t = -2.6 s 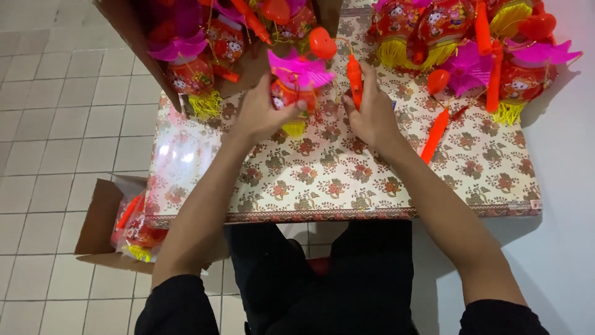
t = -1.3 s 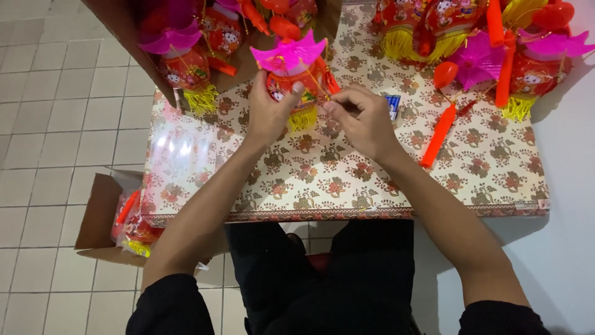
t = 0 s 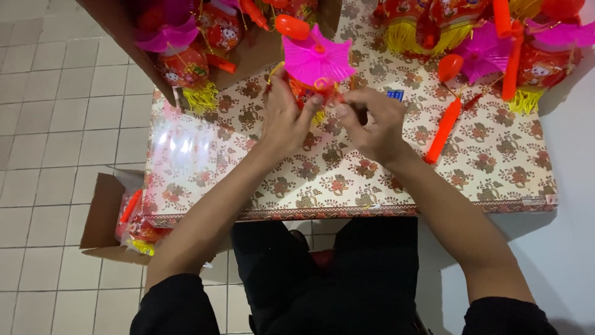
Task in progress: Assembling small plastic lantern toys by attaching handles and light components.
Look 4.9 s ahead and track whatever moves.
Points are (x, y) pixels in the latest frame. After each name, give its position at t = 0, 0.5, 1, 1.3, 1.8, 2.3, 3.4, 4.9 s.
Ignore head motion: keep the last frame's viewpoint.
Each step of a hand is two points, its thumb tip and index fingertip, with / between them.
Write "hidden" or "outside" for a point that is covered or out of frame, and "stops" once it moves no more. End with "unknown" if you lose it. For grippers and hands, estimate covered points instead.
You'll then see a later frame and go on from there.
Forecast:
red toy lantern with pink roof: (314, 74) (298, 65) (308, 74) (310, 75) (293, 72) (304, 87) (303, 87) (294, 67)
left hand: (319, 96)/(295, 70) (305, 85)/(276, 54) (288, 82)/(294, 56) (286, 81)/(285, 45) (257, 78)/(265, 50) (272, 84)/(284, 65) (270, 86)/(283, 56) (254, 67)/(267, 48)
right hand: (341, 105)/(339, 106) (315, 135)/(325, 138) (351, 81)/(357, 61) (340, 97)/(346, 101) (320, 121)/(331, 125) (335, 107)/(340, 103) (325, 113)/(332, 125) (314, 137)/(311, 149)

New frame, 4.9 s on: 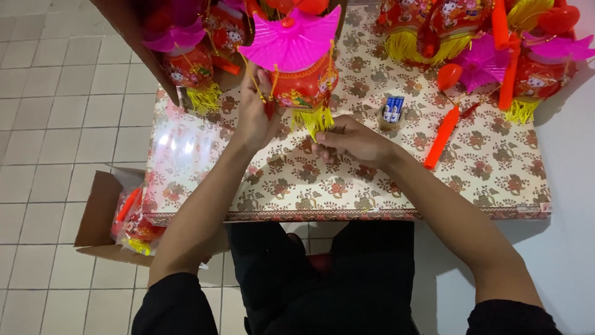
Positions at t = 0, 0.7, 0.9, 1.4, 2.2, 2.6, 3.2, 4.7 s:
red toy lantern with pink roof: (299, 70) (308, 67) (301, 63) (322, 80) (313, 90) (351, 73) outside (576, 95)
left hand: (260, 69)/(274, 50) (291, 84)/(282, 60) (281, 73)/(271, 66) (289, 85)/(292, 62) (273, 82)/(289, 59) (273, 65)/(289, 57) (455, 43)/(458, 37) (422, 107)/(420, 88)
right hand: (316, 139)/(314, 151) (309, 132)/(307, 142) (304, 142)/(307, 155) (312, 135)/(313, 145) (352, 89)/(364, 55) (374, 82)/(388, 38) (531, 76)/(541, 58) (536, 121)/outside

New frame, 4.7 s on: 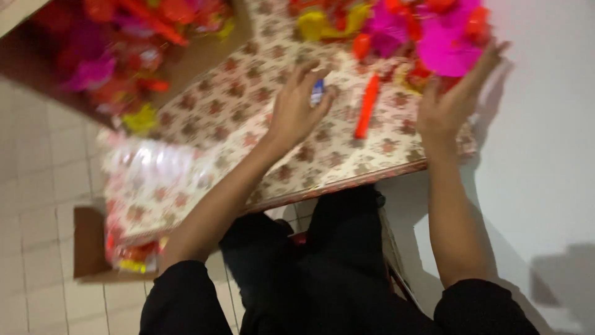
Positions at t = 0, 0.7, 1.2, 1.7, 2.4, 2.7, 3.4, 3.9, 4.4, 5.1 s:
red toy lantern with pink roof: (448, 54) (421, 81) stops
large cardboard box of lanterns: (125, 47) (125, 47) (125, 47) (125, 47) (152, 51) (158, 54) (157, 51) (144, 50) (134, 49) (128, 43)
left hand: (332, 88)/(330, 69) (186, 74)/(187, 70) (190, 74)/(195, 70) (178, 68)/(184, 64) (55, 83)/(10, 97) (67, 99)/(48, 84) (72, 108)/(92, 114) (66, 108)/(77, 100) (54, 110)/(70, 128) (53, 104)/(71, 114)
right hand: (443, 75)/(499, 47) (279, 79)/(287, 50) (189, 40)/outside (202, 38)/(180, 4) outside (252, 11)/(240, 2) (241, 7)/(240, 25) (241, 4)/(239, 18) outside outside/(231, 3)

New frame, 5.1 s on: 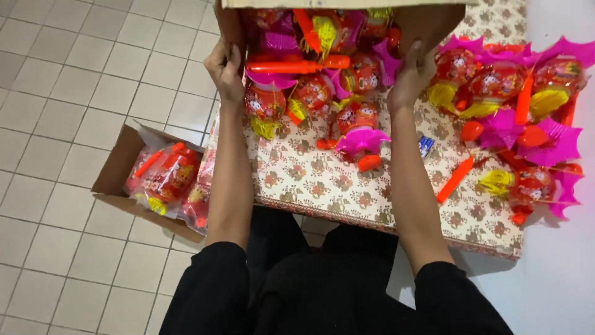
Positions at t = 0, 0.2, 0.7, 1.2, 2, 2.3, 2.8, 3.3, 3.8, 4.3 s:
red toy lantern with pink roof: (358, 126) (358, 126) (358, 126) (358, 136) (453, 73) (424, 92) (402, 101) (416, 87) stops
orange lantern handle: (327, 143) (327, 143) (327, 143) (327, 143) (369, 148) (361, 145) (357, 141) (360, 127) stops
left hand: (236, 45)/(238, 58) (241, 42)/(246, 55) (233, 43)/(222, 20) (351, 102)/(355, 99) (379, 158)/(385, 157) (363, 147)/(352, 155) (358, 149)/(360, 144) (353, 136)/(360, 124) (360, 131)/(358, 123) (360, 129)/(357, 120)
right hand: (419, 40)/(411, 41) (415, 38)/(409, 61) (401, 83)/(408, 62) (360, 155)/(365, 148) (452, 94)/(456, 99) (426, 98)/(429, 101) (389, 112)/(395, 111) (365, 133)/(372, 120) (366, 135)/(372, 123) (369, 131)/(376, 118)

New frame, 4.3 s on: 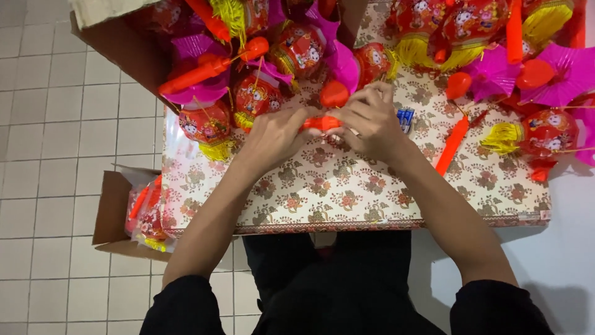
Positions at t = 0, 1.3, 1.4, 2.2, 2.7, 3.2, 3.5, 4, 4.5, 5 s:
orange lantern handle: (316, 124) (315, 124) (316, 122) (315, 125) (319, 119) (313, 118) (300, 106) (309, 114) (316, 120) (322, 125)
orange handle cap: hidden hidden hidden hidden hidden (334, 116) (332, 118) (318, 136) (318, 136) hidden
pair of blue batteries: (404, 120) (404, 120) (404, 120) (404, 120) (404, 120) (404, 120) (404, 120) (404, 120) (402, 121) (369, 107)
left hand: (316, 131)/(310, 121) (320, 132)/(306, 122) (320, 129)/(306, 121) (326, 141)/(317, 112) (317, 127)/(316, 116) (314, 125)/(304, 120) (307, 117)/(300, 101) (306, 121)/(305, 113) (315, 124)/(313, 113) (326, 133)/(319, 122)
right hand: (327, 130)/(332, 112) (327, 127)/(326, 112) (327, 127)/(327, 111) (328, 126)/(327, 111) (329, 124)/(329, 108) (332, 122)/(331, 105) (327, 125)/(332, 109) (387, 107)/(389, 92) (405, 120)/(406, 114) (379, 106)/(379, 97)

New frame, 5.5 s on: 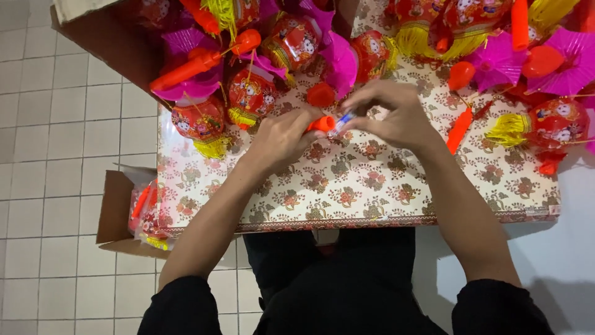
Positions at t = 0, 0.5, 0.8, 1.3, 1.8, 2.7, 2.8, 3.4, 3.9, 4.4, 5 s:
red toy lantern with pink roof: (363, 57) (363, 57) (363, 57) (363, 57) (363, 57) (363, 57) (363, 57) (363, 57) (363, 57) (363, 57) (323, 92)
orange lantern handle: (320, 125) (316, 121) (302, 106) (312, 112) (311, 118) (314, 118) (316, 117) (322, 115) (324, 116) (317, 114) (270, 85)
orange handle cap: hidden hidden (311, 137) (331, 107) (328, 116) hidden hidden hidden hidden hidden hidden
pair of blue batteries: (342, 122) (329, 119) (312, 103) (319, 112) hidden hidden hidden hidden hidden hidden hidden
left hand: (322, 133)/(320, 117) (322, 131)/(320, 115) (304, 112)/(304, 101) (308, 114)/(310, 106) (317, 122)/(306, 114) (323, 133)/(310, 112) (319, 127)/(308, 129) (318, 118)/(313, 138) (314, 119)/(305, 152) (308, 114)/(306, 108) (265, 91)/(278, 72)
right hand: (347, 129)/(345, 109) (331, 126)/(333, 123) (318, 144)/(324, 136) (334, 115)/(333, 100) (327, 124)/(329, 110) (329, 115)/(336, 104) (326, 116)/(330, 107) (330, 115)/(337, 103) (331, 116)/(337, 101) (344, 112)/(340, 103) (330, 126)/(339, 55)

